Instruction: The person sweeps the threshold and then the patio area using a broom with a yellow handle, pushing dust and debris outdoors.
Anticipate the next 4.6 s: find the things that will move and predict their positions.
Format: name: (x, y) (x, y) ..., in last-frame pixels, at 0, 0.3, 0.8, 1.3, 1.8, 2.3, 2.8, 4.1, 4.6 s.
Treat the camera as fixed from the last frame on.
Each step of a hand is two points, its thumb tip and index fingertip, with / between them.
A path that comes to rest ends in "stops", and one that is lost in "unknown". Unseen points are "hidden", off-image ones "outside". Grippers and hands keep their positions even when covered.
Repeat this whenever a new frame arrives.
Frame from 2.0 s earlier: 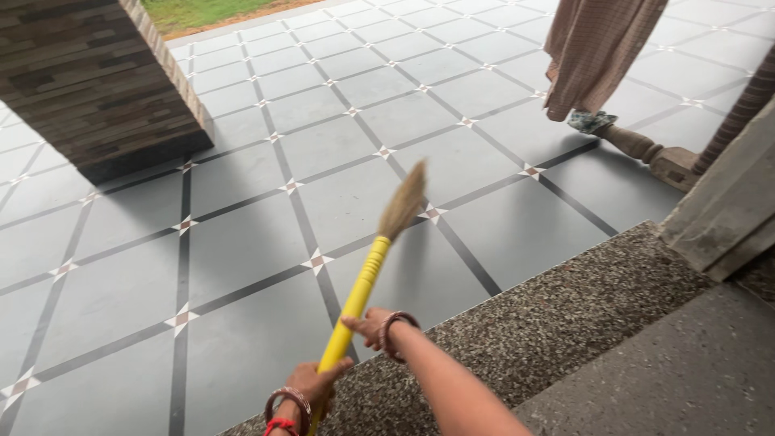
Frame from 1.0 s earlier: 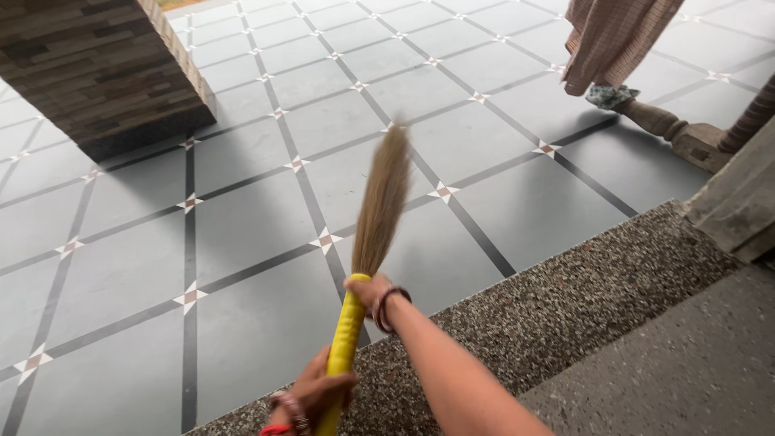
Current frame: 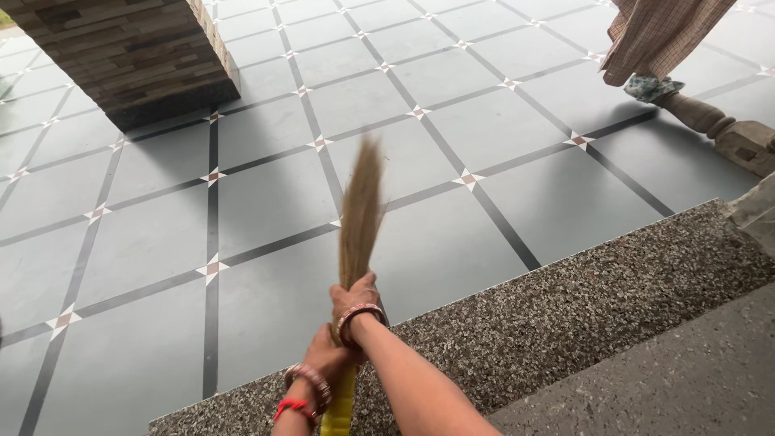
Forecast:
grass broom with yellow handle: (341, 381) (341, 403) (348, 418) (358, 405) (355, 385) (334, 394) (305, 386) (332, 338) (334, 269)
left hand: (365, 356)/(352, 340) (359, 363)/(344, 343) (360, 432)/(361, 415) (372, 352)/(353, 341) (361, 410)/(354, 387) (341, 388)/(327, 375) (314, 366)/(287, 358) (339, 236)/(306, 251) (358, 222)/(342, 246)
right hand: (337, 290)/(365, 279) (329, 290)/(360, 278) (363, 260)/(386, 254) (354, 269)/(379, 260) (370, 185)/(366, 192) (367, 144)/(374, 159) (388, 207)/(398, 203) (331, 258)/(338, 267) (379, 171)/(386, 201)

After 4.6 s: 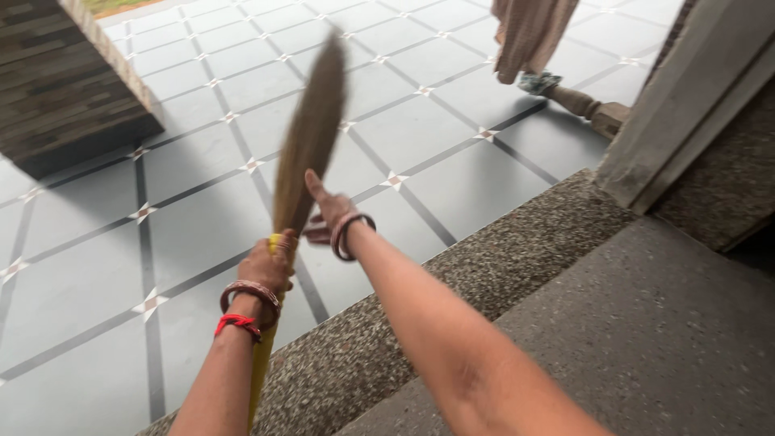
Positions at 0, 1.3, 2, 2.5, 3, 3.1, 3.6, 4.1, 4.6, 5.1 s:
grass broom with yellow handle: (274, 276) (529, 254) outside outside outside outside outside outside outside outside
left hand: (291, 229)/(281, 254) (519, 222)/(532, 221) outside outside outside outside outside outside outside outside
right hand: (304, 178)/(319, 206) (529, 242)/(533, 236) outside outside outside outside outside outside outside outside

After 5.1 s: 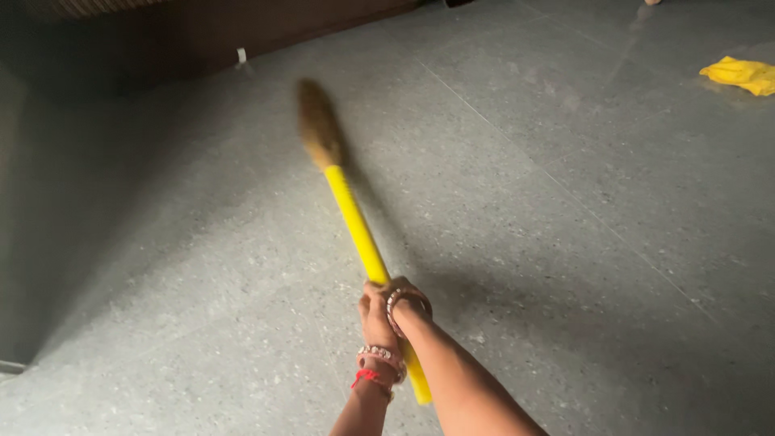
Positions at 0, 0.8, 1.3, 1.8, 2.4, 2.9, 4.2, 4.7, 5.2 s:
grass broom with yellow handle: (348, 206) (378, 213) (313, 225) (230, 227) (185, 302) outside outside outside outside
left hand: (372, 287)/(380, 290) (359, 308)/(371, 312) (355, 309)/(372, 307) (289, 322)/(295, 322) outside outside outside outside outside
right hand: (387, 280)/(389, 291) (371, 308)/(373, 315) (369, 312)/(375, 311) (302, 331)/(306, 328) outside outside outside outside outside

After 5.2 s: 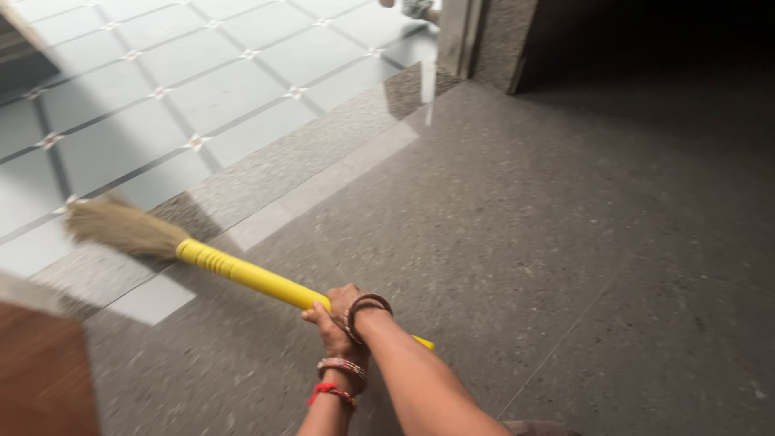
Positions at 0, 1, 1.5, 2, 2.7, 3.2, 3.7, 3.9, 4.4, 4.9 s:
grass broom with yellow handle: (230, 268) (435, 208) (285, 204) (403, 198) (314, 185) (370, 205) (304, 165) (374, 154) (336, 186) (313, 195)
left hand: (311, 305)/(346, 292) (356, 297)/(360, 314) (290, 299)/(303, 315) (321, 286)/(323, 302) (316, 304)/(322, 314) (310, 303)/(317, 320) (282, 273)/(289, 283) (313, 280)/(316, 284) (292, 281)/(311, 321) (288, 288)/(299, 324)
right hand: (307, 314)/(334, 302) (350, 293)/(363, 307) (300, 298)/(310, 300) (322, 291)/(333, 293) (316, 301)/(330, 301) (317, 304)/(329, 310) (282, 277)/(297, 296) (322, 256)/(330, 280) (294, 284)/(311, 286) (294, 288)/(306, 296)

